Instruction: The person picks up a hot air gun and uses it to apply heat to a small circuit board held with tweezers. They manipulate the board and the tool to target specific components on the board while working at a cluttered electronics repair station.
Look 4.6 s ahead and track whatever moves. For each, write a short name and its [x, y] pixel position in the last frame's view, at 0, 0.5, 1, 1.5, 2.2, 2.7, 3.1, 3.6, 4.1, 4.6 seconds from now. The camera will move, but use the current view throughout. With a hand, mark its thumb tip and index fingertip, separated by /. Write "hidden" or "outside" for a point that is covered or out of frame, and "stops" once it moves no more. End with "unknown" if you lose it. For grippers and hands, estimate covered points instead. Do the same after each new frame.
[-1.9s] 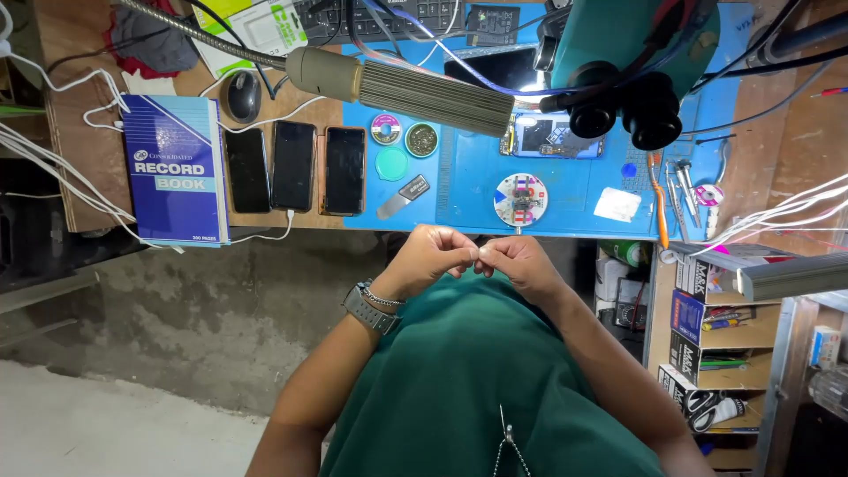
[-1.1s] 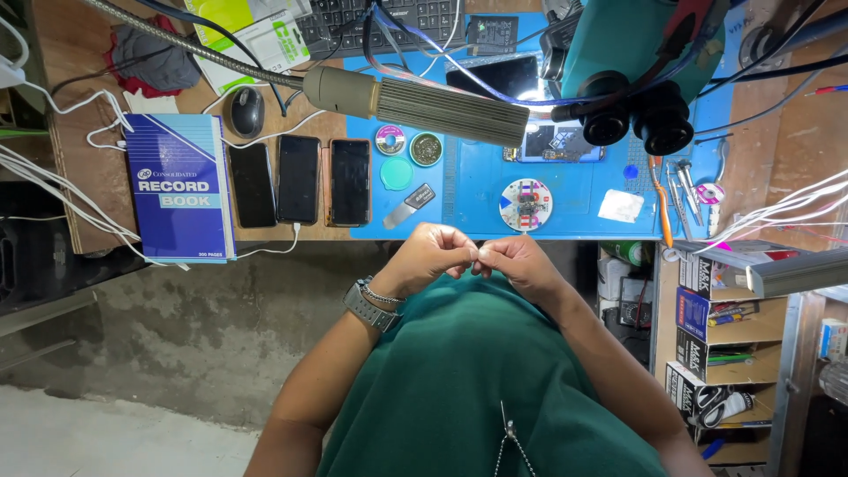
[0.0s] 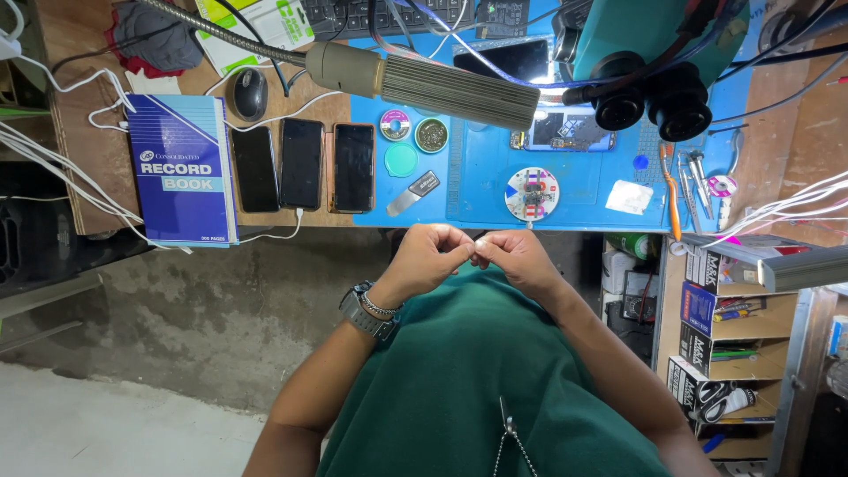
left hand: [473, 249]/[475, 250] [476, 258]/[472, 257] [477, 257]/[476, 257] [474, 251]/[474, 258] [472, 250]/[468, 256] [475, 247]/[469, 255] [411, 251]/[397, 265] [456, 256]/[457, 260] [470, 267]/[472, 264] [469, 259]/[476, 255]
right hand: [475, 244]/[478, 267] [472, 249]/[476, 271] [476, 248]/[477, 270] [473, 249]/[475, 271] [474, 246]/[476, 269] [475, 241]/[475, 264] [518, 262]/[532, 277] [515, 258]/[519, 254] [471, 271]/[482, 227] [471, 263]/[487, 225]

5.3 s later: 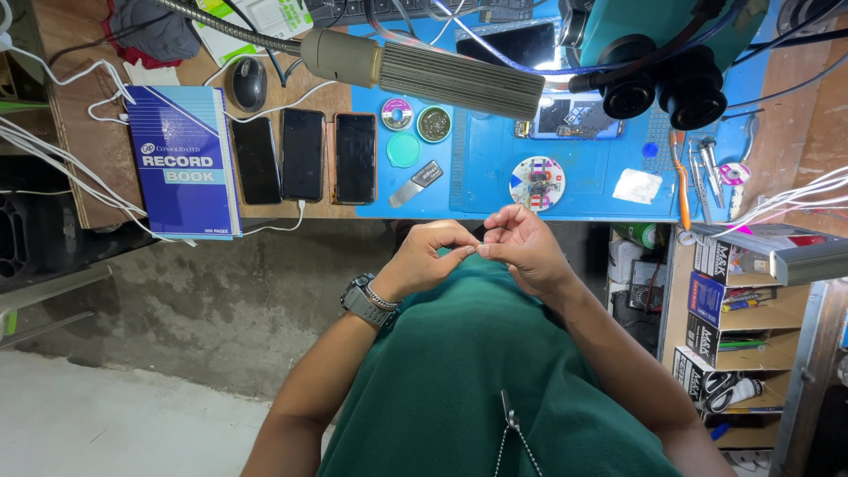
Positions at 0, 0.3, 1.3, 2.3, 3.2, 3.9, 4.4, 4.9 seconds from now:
left hand: [476, 249]/[480, 248] [476, 250]/[481, 251] [473, 253]/[480, 254] [477, 258]/[480, 259] [472, 273]/[478, 274] [398, 257]/[370, 279] [336, 205]/[306, 196] [306, 189]/[281, 165]
right hand: [478, 253]/[496, 219] [482, 253]/[499, 224] [478, 258]/[501, 227] [483, 263]/[498, 229] [479, 275]/[488, 242] [626, 263]/[656, 261] [497, 263]/[500, 246] [550, 281]/[558, 280]

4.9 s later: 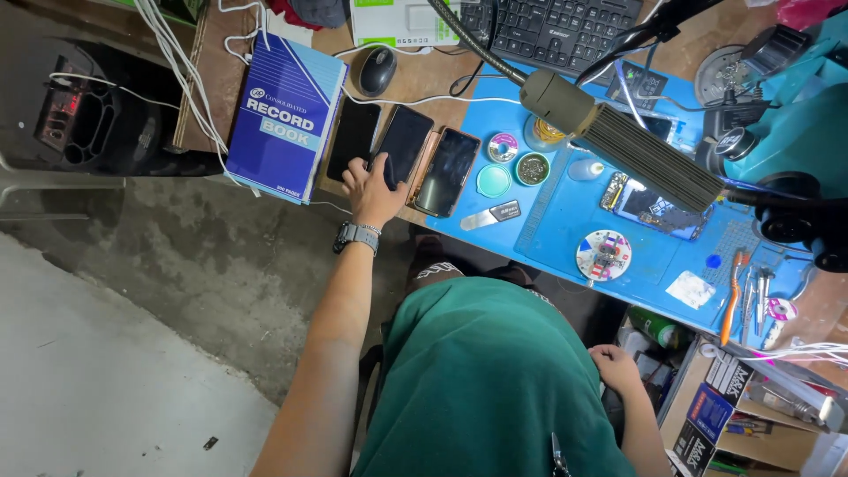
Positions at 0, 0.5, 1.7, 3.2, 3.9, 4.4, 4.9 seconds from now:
left hand: [400, 187]/[384, 157] [407, 187]/[372, 151] [374, 304]/[377, 312] [428, 331]/[407, 311] [422, 313]/[409, 298] [525, 310]/[526, 294] [612, 291]/[619, 248]
right hand: [585, 349]/[589, 351] [581, 336]/[583, 333] [598, 393]/[602, 399] [620, 416]/[638, 427] [610, 393]/[623, 402] [560, 353]/[571, 345] [577, 335]/[584, 328]

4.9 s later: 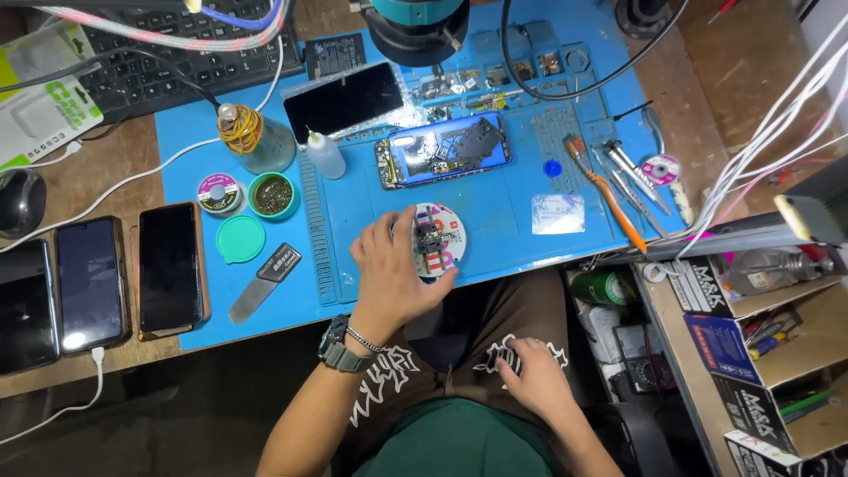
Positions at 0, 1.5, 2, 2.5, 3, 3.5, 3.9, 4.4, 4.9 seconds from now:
black hot air gun: hidden hidden hidden hidden [737, 434] [737, 428] [769, 452] [779, 452] [644, 342]
metal tweezers: [625, 191] [625, 191] [625, 191] [625, 191] [625, 191] [625, 191] [655, 200] [708, 216] [331, 272]
round holder with small circuit board: [432, 238] hidden hidden [425, 226] [418, 245] stops

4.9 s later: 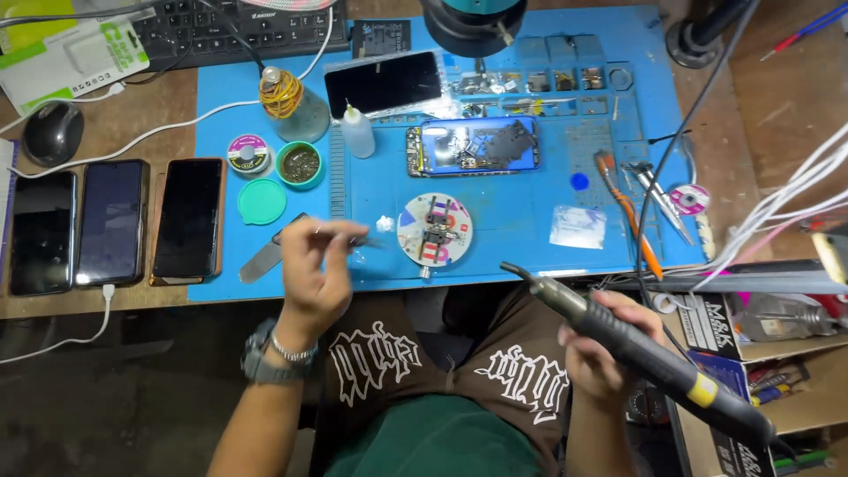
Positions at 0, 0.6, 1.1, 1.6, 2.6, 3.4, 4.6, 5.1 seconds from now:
black hot air gun: [643, 352] [584, 310] [567, 314] [571, 306] [569, 313] [565, 313] stops
metal tweezers: [347, 238] [380, 269] [380, 273] [386, 268] [396, 267] stops
left hand: [342, 238]/[341, 226] [408, 267]/[407, 258] [397, 279]/[406, 273] [394, 282]/[410, 272] [402, 283]/[412, 275] [401, 284]/[410, 276] [408, 287]/[413, 281] [408, 287]/[413, 281]
right hand: [581, 336]/[622, 318] [506, 275]/[541, 268] [491, 276]/[526, 271] [493, 270]/[526, 265] [488, 274]/[520, 268] [484, 273]/[515, 267] stops

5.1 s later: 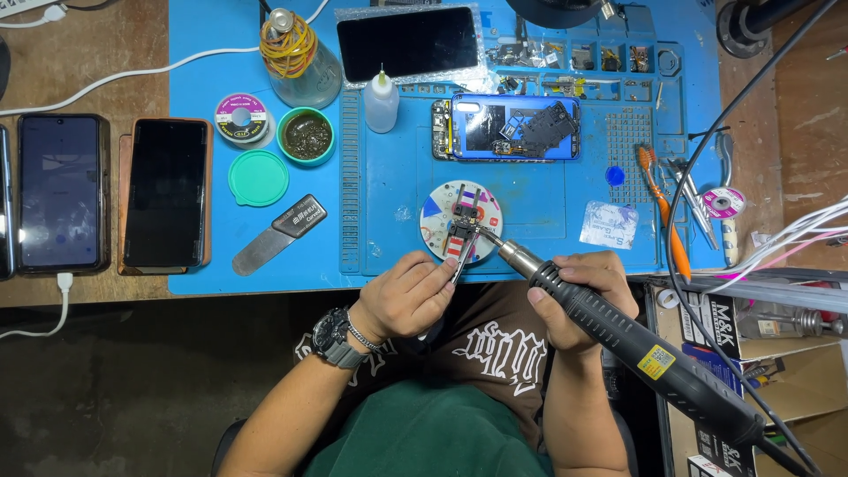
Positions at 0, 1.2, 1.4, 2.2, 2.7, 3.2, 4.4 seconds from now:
black hot air gun: [623, 337] [622, 339] [622, 339] [626, 334] [636, 324] stops

